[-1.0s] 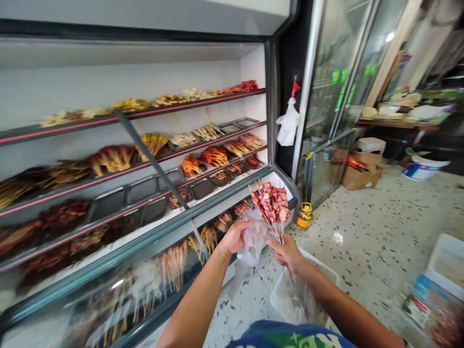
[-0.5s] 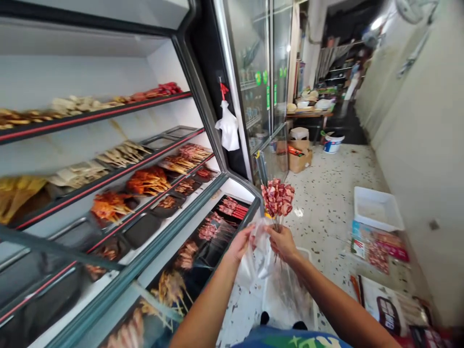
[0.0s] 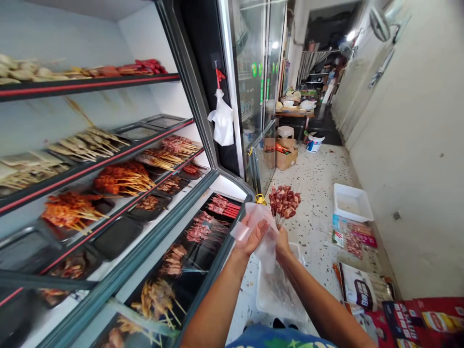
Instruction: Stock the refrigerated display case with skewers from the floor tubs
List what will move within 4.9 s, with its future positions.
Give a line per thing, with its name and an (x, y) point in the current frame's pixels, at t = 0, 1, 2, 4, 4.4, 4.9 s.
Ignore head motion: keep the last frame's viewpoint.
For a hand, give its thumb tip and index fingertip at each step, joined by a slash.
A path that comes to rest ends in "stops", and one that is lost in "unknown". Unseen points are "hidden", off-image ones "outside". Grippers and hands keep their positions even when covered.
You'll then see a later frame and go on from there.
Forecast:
bunch of raw red meat skewers: (283, 204) hidden (318, 218) (251, 198) (235, 219) (266, 242)
thin translucent plastic bag: (260, 232) (265, 239) (273, 255) (230, 237) (208, 276) outside
left hand: (252, 215)/(258, 208) (264, 227)/(263, 231) unknown

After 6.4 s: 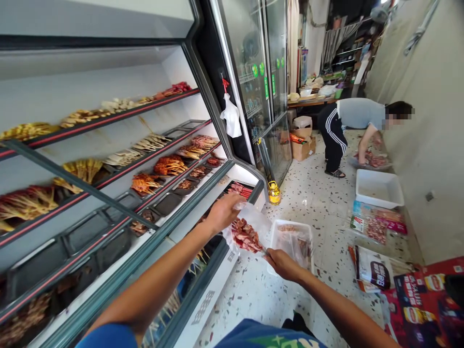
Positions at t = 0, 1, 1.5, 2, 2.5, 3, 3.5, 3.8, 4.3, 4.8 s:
bunch of raw red meat skewers: (247, 237) (261, 228) (245, 205) (243, 201) (243, 203) (244, 212) (250, 208) (259, 208) (257, 200) (227, 218)
thin translucent plastic bag: (248, 228) (251, 216) (244, 201) (246, 197) (250, 209) (237, 216) (248, 211) (245, 210) (261, 207) (238, 211)
left hand: (240, 208)/(247, 203) (242, 235)/(250, 206) (238, 225)/(237, 222) (236, 234)/(234, 241) (234, 243)/(227, 228) (218, 237)/(229, 214) (222, 218)/(221, 207) (206, 218)/(206, 208) (206, 220)/(215, 212) (247, 234)/(244, 231)
right hand: (265, 256)/(270, 263) (266, 246)/(275, 253) (250, 235)/(259, 244) (251, 232)/(255, 242) (242, 236)/(252, 245) (252, 241)/(261, 243) (258, 237)/(270, 242) (265, 236)/(276, 242) (253, 230)/(266, 242) (230, 246)/(241, 255)

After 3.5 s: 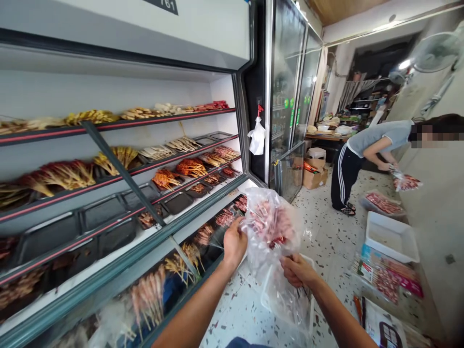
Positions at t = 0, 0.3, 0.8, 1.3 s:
bunch of raw red meat skewers: (273, 226) (281, 228) (280, 219) (250, 231)
thin translucent plastic bag: (271, 228) (269, 227) (284, 228) (262, 227)
left hand: (245, 230)/(245, 218) (233, 226)/(234, 216) (235, 228)/(239, 222) (271, 252)/(264, 249)
right hand: (280, 257)/(288, 266) (287, 258)/(294, 268) (274, 249)/(284, 265) (250, 261)/(258, 273)

